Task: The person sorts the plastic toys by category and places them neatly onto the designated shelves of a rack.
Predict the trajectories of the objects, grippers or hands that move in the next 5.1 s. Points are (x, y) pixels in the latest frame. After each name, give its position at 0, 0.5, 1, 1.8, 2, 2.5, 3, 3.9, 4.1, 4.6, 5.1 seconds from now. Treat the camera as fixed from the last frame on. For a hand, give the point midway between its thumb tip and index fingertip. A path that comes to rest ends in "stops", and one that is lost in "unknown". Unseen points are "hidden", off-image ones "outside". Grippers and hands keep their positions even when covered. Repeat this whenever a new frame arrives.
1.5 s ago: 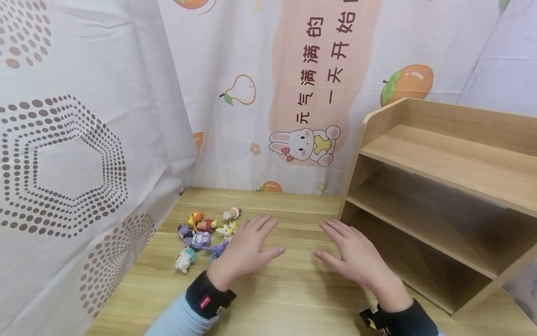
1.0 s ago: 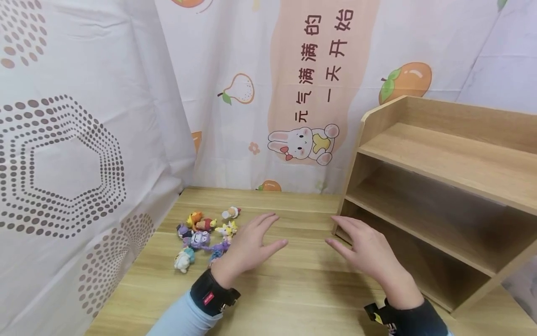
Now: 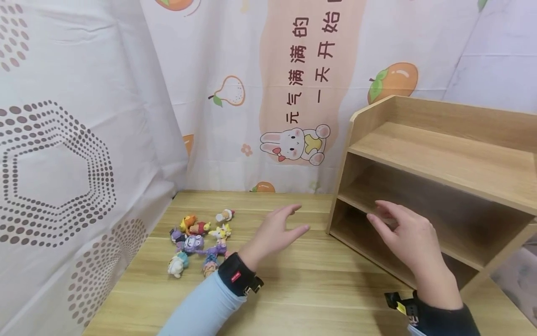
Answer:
wooden three-tier shelf rack: (435, 196) (435, 196) (435, 196) (435, 196) (437, 195) (436, 195) (423, 194) (422, 194) (423, 194) (422, 195) (416, 194)
left hand: (311, 216) (328, 210) (339, 202) (346, 204) (345, 202) (342, 205) (334, 203) (334, 201) (334, 201) (334, 201) (328, 203)
right hand: (381, 212) (420, 205) (438, 205) (431, 209) (430, 208) (430, 208) (428, 206) (523, 198) (534, 202) (508, 224) (497, 224)

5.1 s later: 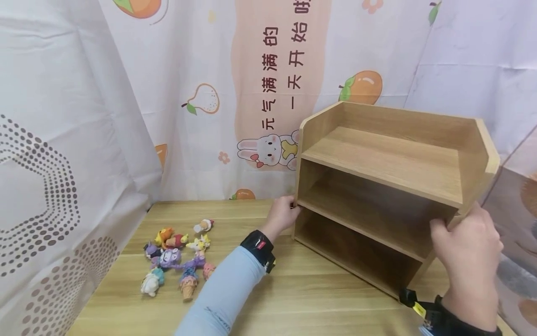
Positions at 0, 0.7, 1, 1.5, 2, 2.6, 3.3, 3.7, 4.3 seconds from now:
wooden three-tier shelf rack: (385, 194) (354, 189) (343, 187) (322, 187) (304, 185) (291, 183) (288, 183) (295, 179) (295, 175)
left hand: (306, 207) (281, 215) (270, 219) (253, 224) (239, 230) (227, 237) (228, 238) (234, 233) (237, 228)
right hand: (456, 218) (420, 203) (404, 199) (383, 202) (367, 197) (352, 191) (347, 199) (350, 197) (350, 192)

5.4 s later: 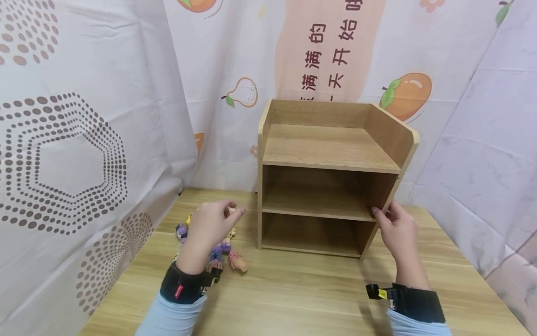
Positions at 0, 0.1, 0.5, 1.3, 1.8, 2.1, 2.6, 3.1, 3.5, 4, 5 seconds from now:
white and teal figurine: (183, 259) (183, 259) (183, 259) (183, 259) (183, 259) (183, 259) (181, 265) (187, 259) (199, 248) (225, 247) (278, 265)
left hand: (245, 210) (240, 208) (209, 203) (202, 220) (195, 241) (194, 254) (191, 260) (195, 254) (208, 246) (238, 243) (288, 264)

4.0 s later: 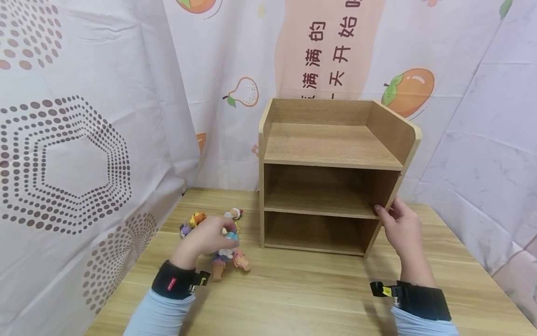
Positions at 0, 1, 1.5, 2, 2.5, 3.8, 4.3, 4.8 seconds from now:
white and teal figurine: (227, 245) (280, 264) (283, 275) (284, 276) (285, 275) (288, 273) (292, 254) (290, 241)
left hand: (240, 241) (291, 262) (295, 275) (296, 265) (290, 272) (293, 279) (297, 263) (294, 248)

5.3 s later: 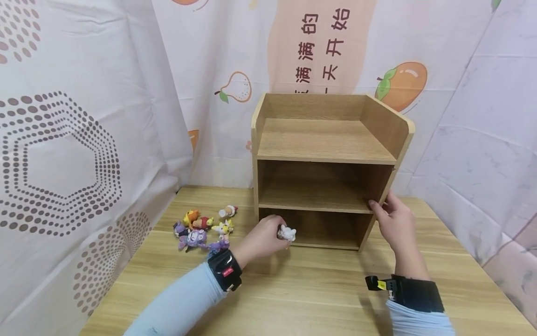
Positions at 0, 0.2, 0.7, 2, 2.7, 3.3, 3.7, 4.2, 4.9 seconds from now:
white and teal figurine: (287, 233) (290, 231) (288, 224) hidden hidden hidden (278, 222) stops
left hand: (292, 239) (296, 235) (292, 230) (288, 231) (284, 228) (286, 226) (282, 233) (258, 222) (226, 203)

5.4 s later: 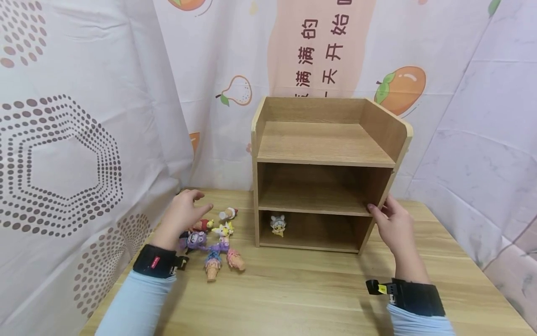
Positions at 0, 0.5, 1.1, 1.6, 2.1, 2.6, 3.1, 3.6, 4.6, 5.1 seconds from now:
orange tiger figurine: (192, 220) (192, 220) (192, 220) (193, 220) (193, 218) (194, 217) (193, 211) (192, 205) (206, 200) (211, 205)
left hand: (210, 202) (200, 205) (195, 212) (195, 217) (195, 222) (194, 224) (197, 217) (195, 208) (210, 200) (217, 206)

